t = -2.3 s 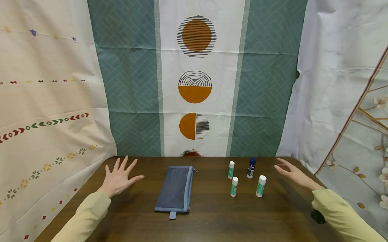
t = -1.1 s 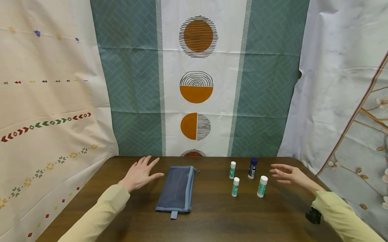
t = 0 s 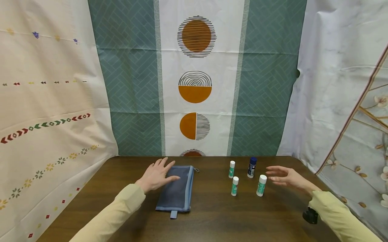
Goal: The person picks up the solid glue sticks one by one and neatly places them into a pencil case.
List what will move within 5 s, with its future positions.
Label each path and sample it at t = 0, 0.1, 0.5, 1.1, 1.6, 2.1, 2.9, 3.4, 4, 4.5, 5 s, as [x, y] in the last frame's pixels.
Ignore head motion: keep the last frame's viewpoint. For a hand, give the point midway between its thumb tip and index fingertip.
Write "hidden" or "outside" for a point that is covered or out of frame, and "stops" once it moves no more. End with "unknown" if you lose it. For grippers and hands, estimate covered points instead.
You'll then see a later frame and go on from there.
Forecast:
left hand: [174, 170] [176, 171] [181, 177] [186, 182] [190, 183] [191, 184] [189, 186] [185, 189] [179, 188] [177, 187] [179, 185]
right hand: [270, 174] [270, 174] [269, 176] [266, 178] [265, 179] [264, 181] [263, 181] [262, 184] [261, 183] [261, 179] [262, 176]

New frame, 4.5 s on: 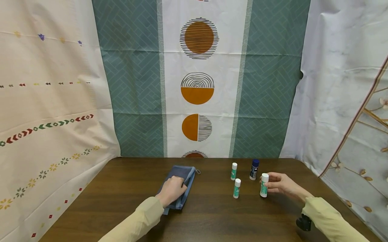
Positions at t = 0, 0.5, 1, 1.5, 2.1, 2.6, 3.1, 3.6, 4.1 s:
large green and white glue stick: [264, 186] [266, 183] [267, 180] [266, 176] [261, 170] [255, 165] [247, 161] [241, 158] [235, 157]
right hand: [263, 182] [264, 178] [266, 175] [264, 171] [260, 165] [254, 160] [246, 155] [240, 152] [234, 151]

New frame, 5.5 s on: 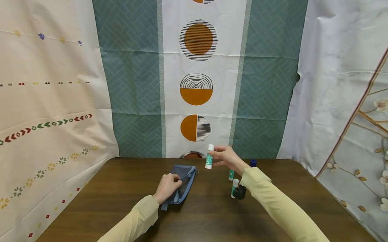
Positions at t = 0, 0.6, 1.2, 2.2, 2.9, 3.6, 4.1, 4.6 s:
large green and white glue stick: [210, 157] [203, 160] [200, 165] [196, 170] [195, 176] [191, 180] [191, 182] [189, 184]
right hand: [208, 152] [202, 155] [197, 160] [194, 165] [193, 171] [189, 176] [188, 179] [187, 180]

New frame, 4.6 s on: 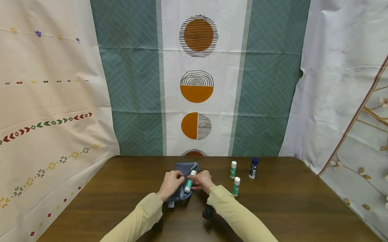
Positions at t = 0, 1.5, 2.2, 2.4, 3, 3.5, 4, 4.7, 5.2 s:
right hand: [188, 178] [187, 170] [190, 162] [192, 161] [198, 157] [203, 154] [213, 151] [222, 151] [226, 152]

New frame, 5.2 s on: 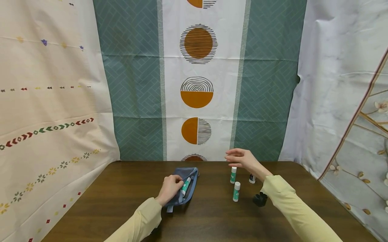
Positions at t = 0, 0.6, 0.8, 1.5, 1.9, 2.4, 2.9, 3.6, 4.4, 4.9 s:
small green and white glue stick: [236, 192] [236, 192] [236, 192] [236, 192] [236, 192] [236, 192] [237, 192] [236, 191] [231, 185] [228, 183]
right hand: [226, 156] [234, 159] [235, 162] [237, 174] [238, 180] [237, 185] [235, 189] [234, 189] [230, 183] [227, 180]

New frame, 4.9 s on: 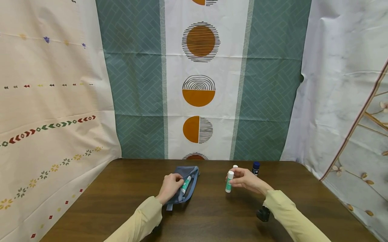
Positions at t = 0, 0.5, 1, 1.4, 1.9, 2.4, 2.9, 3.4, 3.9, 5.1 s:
small green and white glue stick: [229, 182] [227, 179] [225, 178] [224, 176] [220, 177] [218, 177] [216, 177] [214, 176] [212, 176] [207, 177]
right hand: [228, 179] [226, 175] [224, 174] [222, 173] [218, 173] [217, 173] [214, 172] [211, 171] [210, 170] [206, 171]

